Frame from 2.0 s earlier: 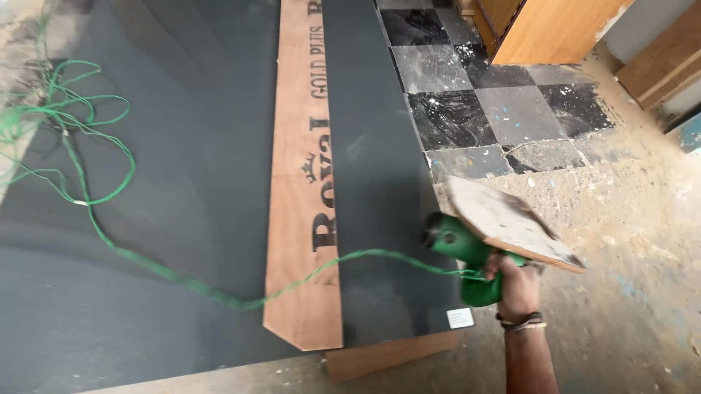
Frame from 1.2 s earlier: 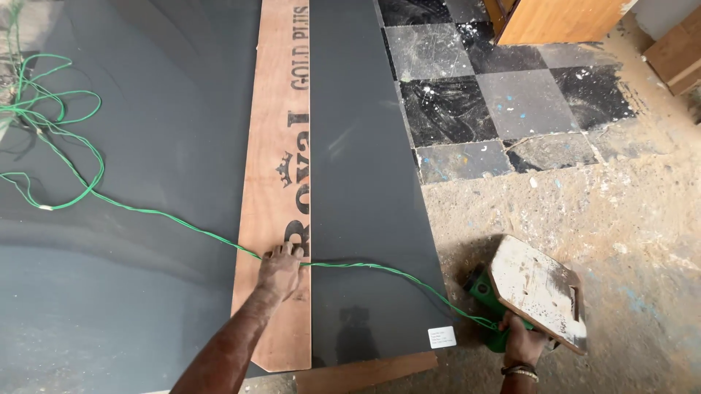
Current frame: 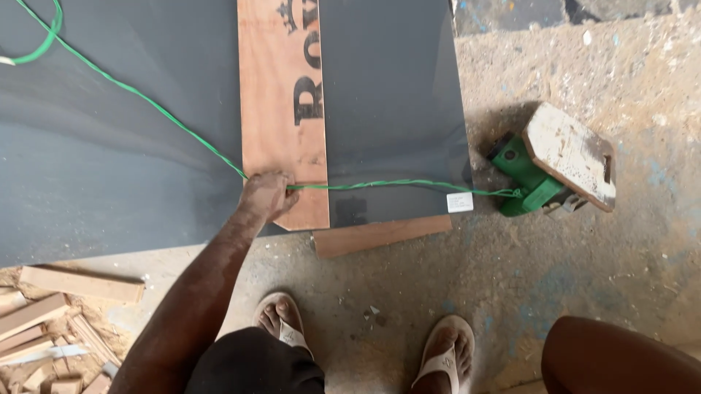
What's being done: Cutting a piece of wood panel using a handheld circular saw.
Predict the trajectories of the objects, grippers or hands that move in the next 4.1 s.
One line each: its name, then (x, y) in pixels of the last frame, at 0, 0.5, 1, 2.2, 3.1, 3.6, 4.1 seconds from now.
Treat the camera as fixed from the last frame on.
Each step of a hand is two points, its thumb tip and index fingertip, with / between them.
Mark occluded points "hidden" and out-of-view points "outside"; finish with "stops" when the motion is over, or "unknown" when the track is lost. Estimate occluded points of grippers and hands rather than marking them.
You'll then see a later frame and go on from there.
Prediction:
long plywood strip printed Royal Gold Plus: (280, 88) (280, 93) (362, 69) (356, 6) (367, 32) (363, 31) (365, 20)
left hand: (298, 195)/(288, 191) (282, 188)/(237, 173) (345, 190)/(322, 176) (341, 187)/(314, 182) (345, 187)/(317, 183) stops

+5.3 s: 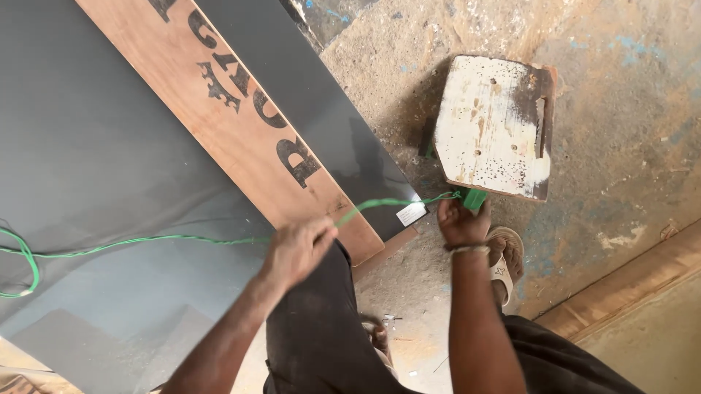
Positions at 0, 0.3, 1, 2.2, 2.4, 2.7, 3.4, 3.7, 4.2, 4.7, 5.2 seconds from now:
green circular saw with wooden base: (491, 134) (498, 126) (495, 229) (438, 246) (440, 247) (436, 240) (427, 234) (430, 234) (491, 125) (547, 157) (544, 163)
green power cord: (230, 241) (236, 270) (256, 268) (276, 277) (277, 278) (279, 278) (282, 278) (274, 271) (270, 244) (263, 214) (276, 211)
left hand: (333, 230)/(326, 230) (341, 279)/(334, 272) (416, 366)/(418, 352) outside unknown
right hand: (479, 196)/(457, 194) (471, 182)/(468, 179) (519, 252)/(509, 225) (474, 299)/(461, 302) (473, 299)/(459, 300) (471, 293)/(455, 294) (462, 286)/(452, 286) (472, 280)/(461, 263) (544, 149)/(533, 139) (550, 208)/(540, 200) (531, 224)/(517, 221)

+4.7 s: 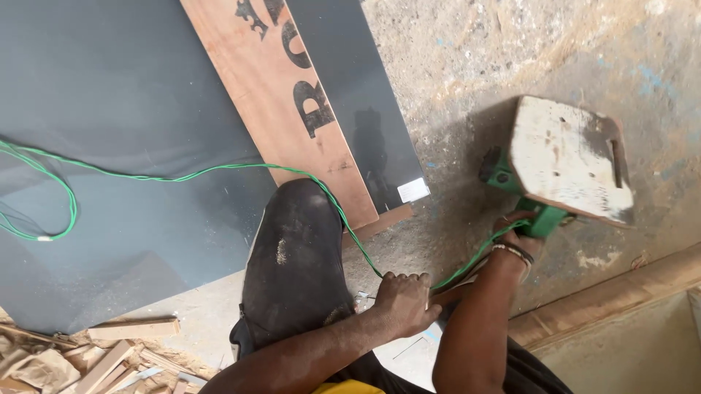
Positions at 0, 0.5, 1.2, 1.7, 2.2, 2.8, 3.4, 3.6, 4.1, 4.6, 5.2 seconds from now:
green power cord: (263, 165) (275, 165) (185, 181) stops
blue tape measure: hidden hidden hidden hidden hidden hidden hidden hidden hidden outside (362, 138)
left hand: (435, 310)/(418, 288) (444, 315)/(427, 282) (338, 231)/(344, 218) (294, 172)/(303, 166) (421, 197)/(419, 199) (406, 201)/(414, 200) (412, 197)/(419, 198) (365, 139)/(378, 146) (210, 125)/(233, 123) (260, 129)/(260, 125) (361, 138)/(361, 145)
right hand: (548, 216)/(541, 206) (524, 230)/(513, 223) (378, 188)/(371, 185) (482, 260)/(460, 247) (503, 292)/(515, 253) (493, 296)/(506, 250) (487, 296)/(500, 253) (490, 294)/(501, 254) (474, 272)/(482, 238) (378, 247)/(378, 204) (361, 155)/(376, 138)

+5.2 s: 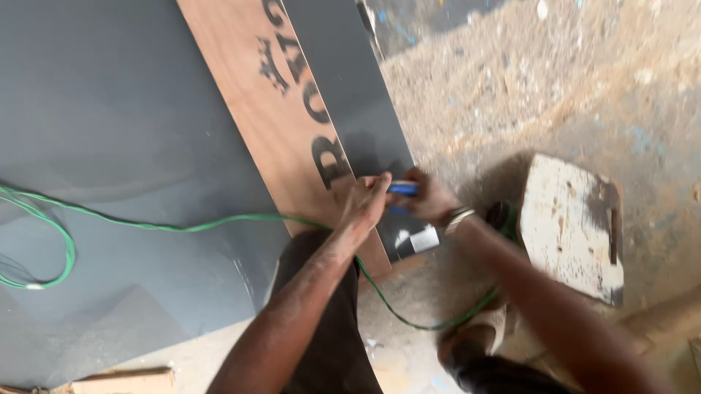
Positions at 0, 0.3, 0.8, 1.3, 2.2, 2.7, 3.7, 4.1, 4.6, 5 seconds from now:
green circular saw with wooden base: (564, 230) (564, 230) (564, 230) (564, 230) (564, 230) (564, 230) (564, 230) (564, 230) (575, 228) (606, 195)
green power cord: (203, 227) (203, 227) (203, 227) (203, 227) (203, 227) (203, 227) (233, 196) (259, 169) (253, 218) (233, 197)
blue tape measure: (402, 188) (452, 239) (465, 252) (458, 241) (458, 233) (461, 232) (556, 374) (552, 306) (564, 305) (564, 305)
left hand: (391, 183)/(388, 188) (434, 243)/(441, 240) (438, 247)/(444, 252) (415, 255)/(418, 257) (403, 253)/(413, 259) (400, 255)/(406, 256) (429, 305)/(421, 299) (417, 268)/(400, 257) (426, 358)/(403, 343) (377, 327)/(369, 314)
right hand: (392, 199)/(405, 182) (447, 254)/(451, 230) (457, 261)/(441, 243) (445, 244)/(442, 243) (447, 240)/(447, 242) (446, 241)/(448, 240) (494, 347)/(505, 360) (552, 287)/(547, 283) (530, 262)/(518, 254) (624, 235)/(617, 235)

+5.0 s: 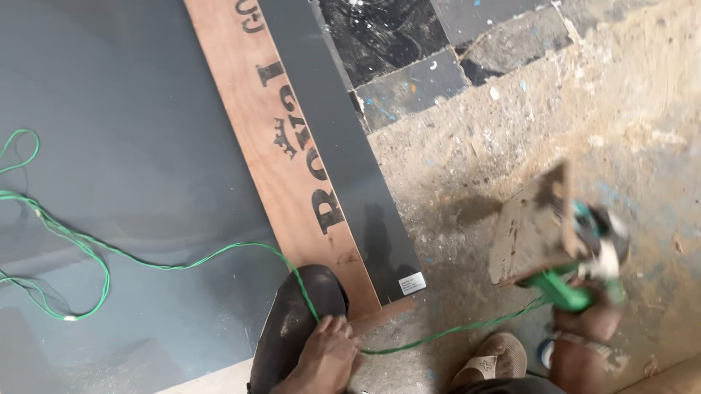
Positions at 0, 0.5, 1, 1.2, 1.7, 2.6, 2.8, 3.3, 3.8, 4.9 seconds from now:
green circular saw with wooden base: (553, 239) (463, 281) (441, 320) (434, 319) (432, 318) (418, 289) (412, 277) (395, 242) (375, 192) (323, 73)
green power cord: (246, 244) (256, 292) (266, 295) (263, 296) (262, 296) (259, 292) (257, 287) (256, 251) (248, 236) (251, 233)
left hand: (360, 361)/(355, 349) outside outside outside outside outside outside outside/(412, 388) (389, 344)/(385, 328) (268, 217)/(270, 220)
right hand: (596, 282)/(589, 282) (529, 283)/(498, 265) (485, 376)/(456, 362) (478, 386)/(453, 371) (470, 391)/(450, 380) (450, 350)/(433, 344) (446, 335)/(429, 331) (426, 288)/(412, 291) (404, 231)/(391, 240) (341, 88)/(335, 112)

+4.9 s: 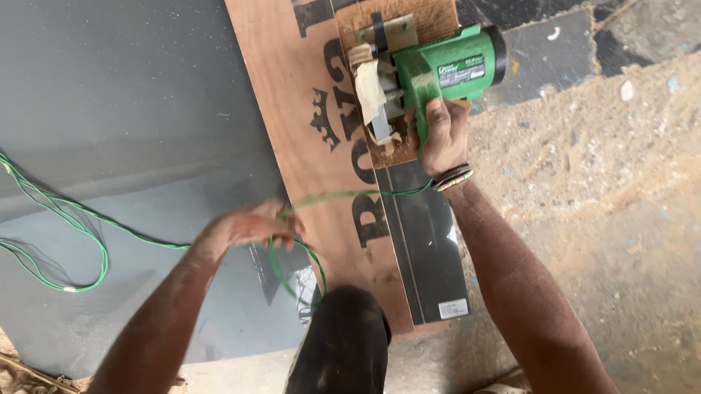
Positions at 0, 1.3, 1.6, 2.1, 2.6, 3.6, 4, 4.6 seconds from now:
green circular saw with wooden base: (416, 77) outside outside outside outside outside outside outside
green power cord: (274, 241) (164, 224) stops
left hand: (298, 234)/(299, 234) (298, 8)/outside outside (289, 1)/outside outside outside outside outside
right hand: (437, 101)/(411, 122) outside outside outside outside outside outside outside

